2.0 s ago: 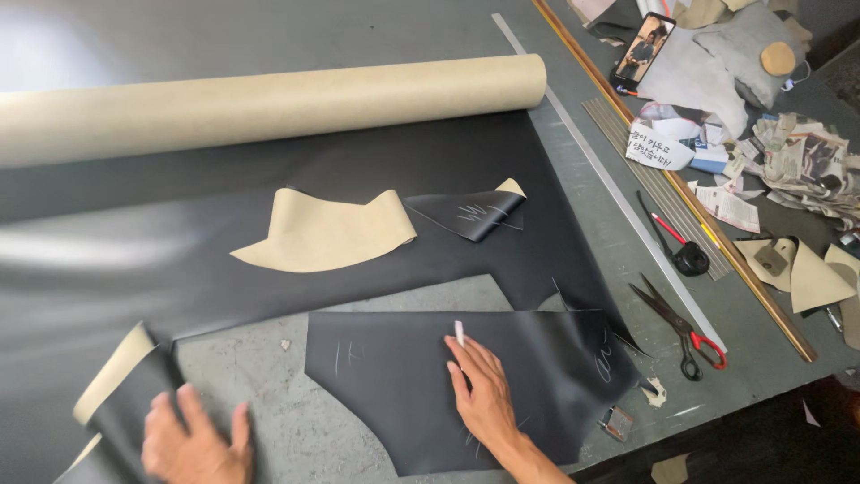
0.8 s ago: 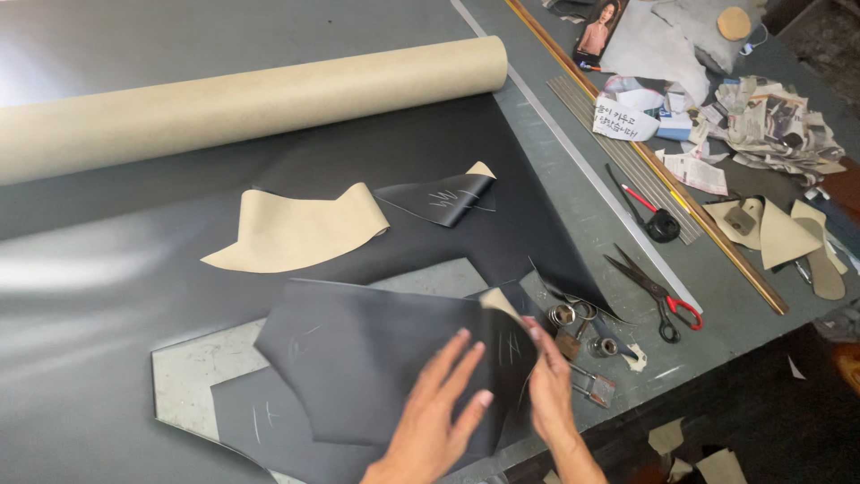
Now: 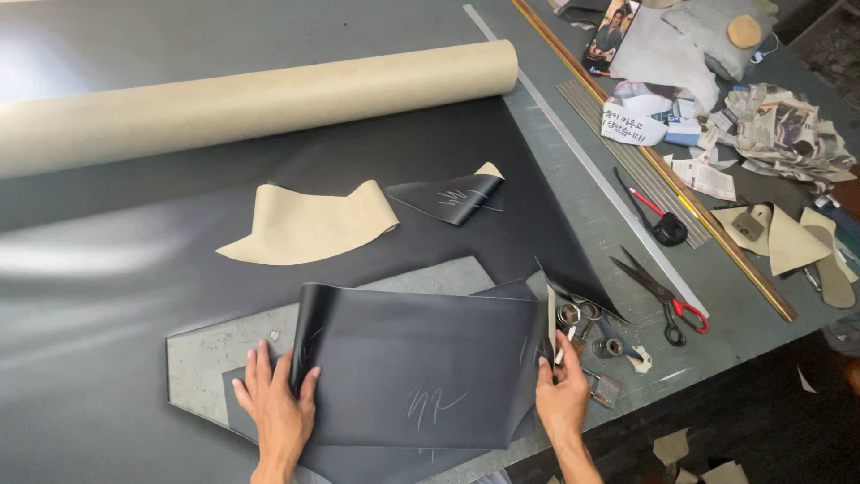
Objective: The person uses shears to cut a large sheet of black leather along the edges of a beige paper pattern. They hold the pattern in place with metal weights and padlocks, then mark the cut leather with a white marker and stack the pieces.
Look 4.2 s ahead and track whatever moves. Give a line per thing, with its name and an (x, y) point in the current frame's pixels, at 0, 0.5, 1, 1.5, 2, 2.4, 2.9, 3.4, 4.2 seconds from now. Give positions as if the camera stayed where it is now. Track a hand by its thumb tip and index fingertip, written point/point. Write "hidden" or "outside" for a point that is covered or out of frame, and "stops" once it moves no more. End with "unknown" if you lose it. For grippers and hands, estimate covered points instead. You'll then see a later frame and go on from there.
black leather cut piece with white marks: (376, 463) (376, 463) (379, 419) (382, 378) (385, 339) (384, 340) (422, 408) (472, 392) hidden
black leather cut piece with white marks: (417, 370) (409, 394) (395, 392) (395, 401) (391, 405) (391, 406) (424, 391) (469, 388) hidden
white marker: (563, 346) (558, 344) (555, 329) (554, 308) (554, 295) (530, 312) (487, 340) (527, 369) outside
left hand: (314, 374)/(291, 355) (299, 449)/(276, 446) (268, 413)/(218, 390) (257, 417)/(210, 406) (242, 433)/(217, 412) (251, 430)/(220, 411) (392, 378)/(377, 349) (437, 378)/(458, 366) (361, 379)/(362, 368)
right hand: (540, 363)/(559, 333) (540, 358)/(551, 331) (532, 349)/(548, 320) (527, 334)/(547, 303) (526, 323)/(547, 294) (536, 328)/(550, 310) (458, 347)/(461, 327) (502, 367)/(503, 360) outside

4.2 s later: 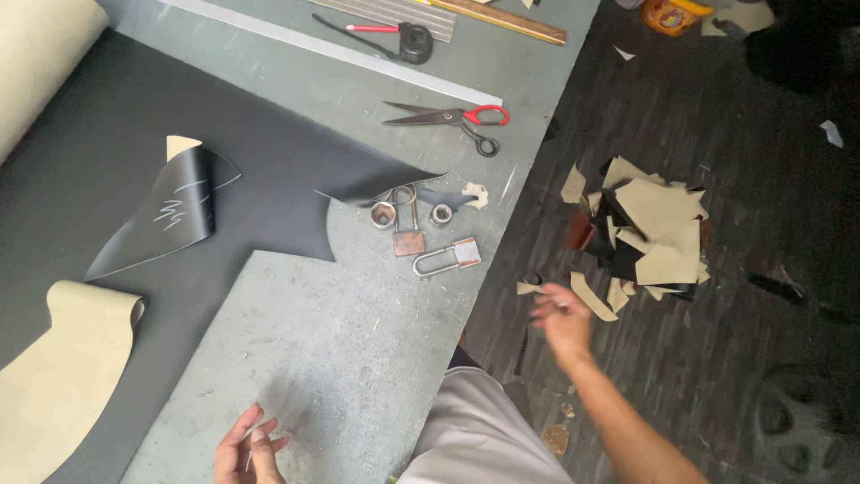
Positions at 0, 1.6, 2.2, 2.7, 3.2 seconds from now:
white marker: (556, 307) (736, 296) (711, 258) (698, 256) (684, 255)
right hand: (548, 309)/(544, 290) (723, 290)/(714, 287) (704, 253)/(695, 250) (671, 228)/(661, 222) (663, 250)/(652, 245)

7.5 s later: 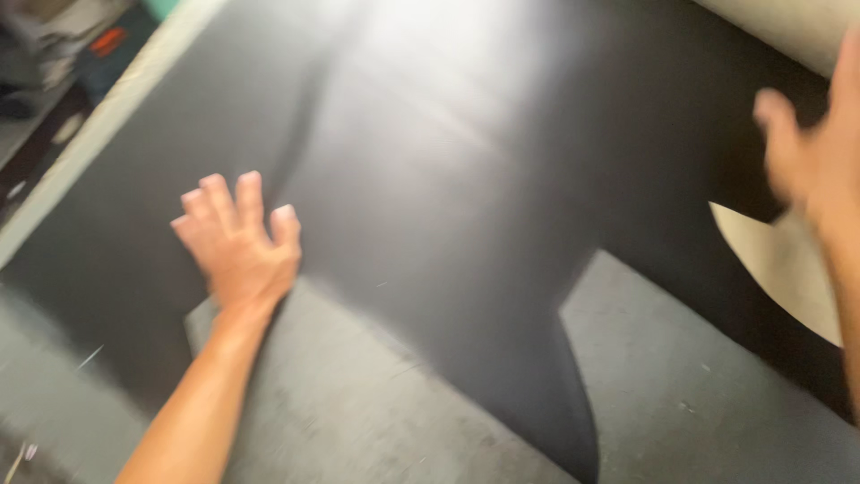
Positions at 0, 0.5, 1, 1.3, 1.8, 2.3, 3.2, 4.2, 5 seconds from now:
white marker: hidden (682, 438) (566, 310) (575, 308) outside outside outside outside outside
large black leather sheet: (450, 175) (456, 123) (499, 119) (484, 109) (494, 109) (490, 144) stops
left hand: (285, 219)/(248, 183) (296, 215)/(242, 177) (269, 231)/(264, 187) (259, 236)/(249, 190) (311, 219)/(289, 170) outside outside outside outside
right hand: (758, 105)/(847, 44) (638, 402)/(670, 388) (528, 327)/(564, 297) (542, 320)/(574, 293) outside outside outside outside outside

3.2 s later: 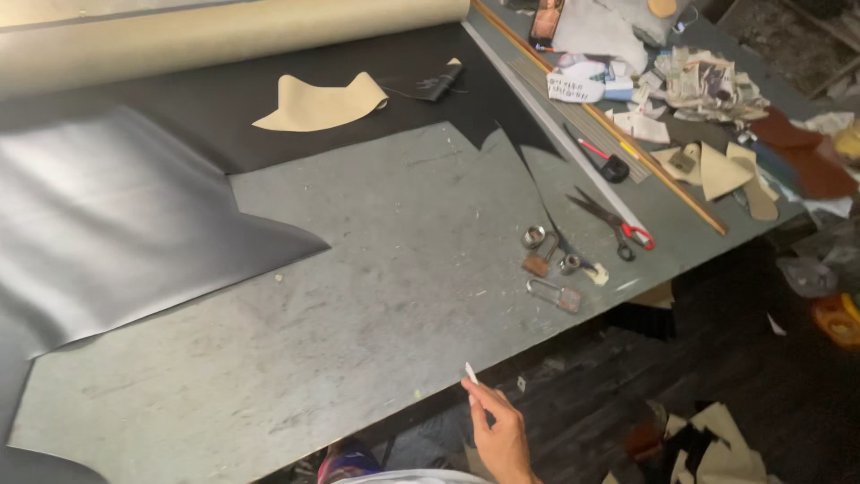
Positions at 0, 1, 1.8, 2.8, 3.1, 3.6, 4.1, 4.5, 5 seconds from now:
white marker: (472, 375) (591, 213) (502, 209) stops
long printed paper pattern: (572, 89) (572, 89) (536, 111) (576, 162) (558, 168) (547, 182) (568, 181) (545, 220) outside
left hand: (471, 294)/(467, 240) (537, 326)/(530, 267) (480, 323)/(423, 326) (528, 219)/(523, 221) (475, 223)/(471, 218) (446, 257)/(454, 259) (498, 249)/(499, 252) (476, 295)/(482, 289) outside
right hand: (474, 399)/(468, 382) (583, 244)/(581, 229) (526, 133)/(530, 115) (574, 228)/(569, 216) (573, 227)/(560, 213) (571, 212)/(562, 200) (546, 208)/(532, 188) (514, 256)/(493, 238) (362, 405)/(351, 402)

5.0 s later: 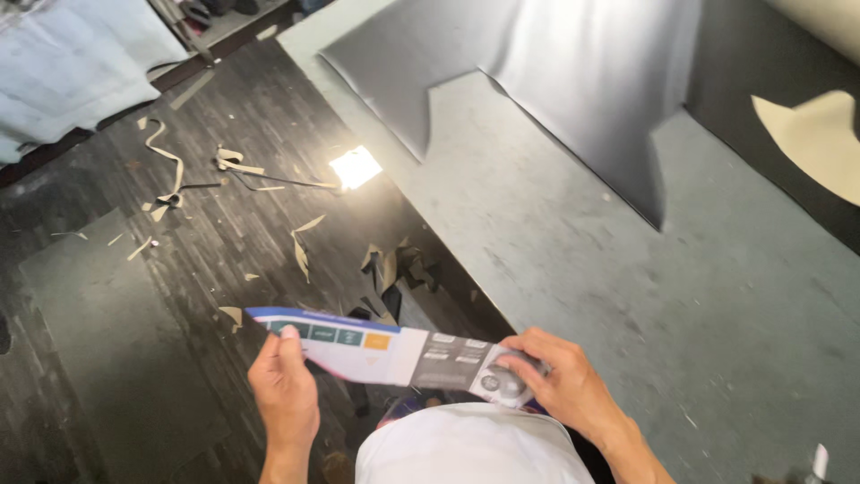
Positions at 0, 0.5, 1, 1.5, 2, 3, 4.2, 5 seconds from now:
long printed paper pattern: (419, 358) (320, 113) outside outside outside outside outside outside
left hand: (289, 334)/(308, 327) (252, 187)/(270, 192) outside outside (503, 8)/(506, 8) (387, 45)/(404, 34) (352, 58)/(398, 26) (400, 45)/(428, 20)
right hand: (504, 359)/(502, 347) (468, 245)/(467, 240) (408, 148)/(419, 121) (349, 64)/(371, 53) (341, 56)/(366, 44) (349, 76)/(380, 64) (332, 63)/(376, 48) (327, 62)/(374, 48)

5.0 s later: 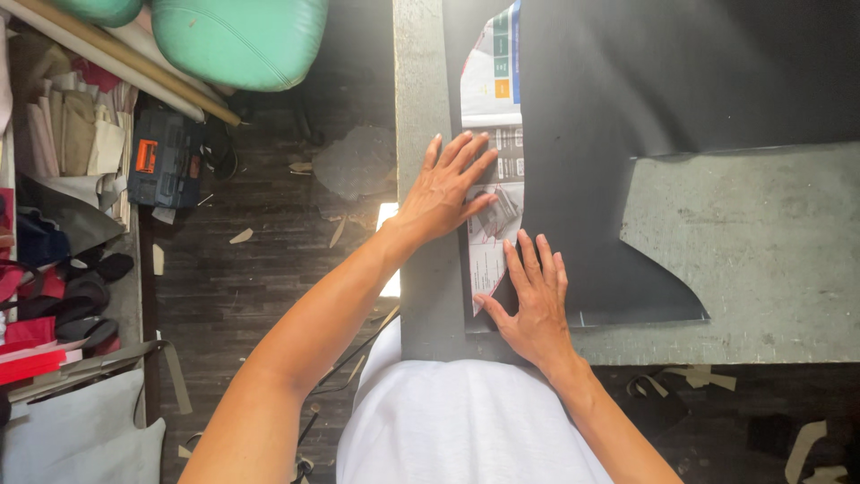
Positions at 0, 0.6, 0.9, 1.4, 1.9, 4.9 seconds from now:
long printed paper pattern: (493, 141) (496, 138) (499, 143) (497, 142) (505, 141) (524, 45)
left hand: (493, 200)/(495, 151) (495, 176)/(495, 125) stops
right hand: (478, 300)/(510, 241) (480, 298)/(513, 241) (481, 299)/(512, 242) (482, 298)/(512, 241) (487, 298)/(519, 241) outside

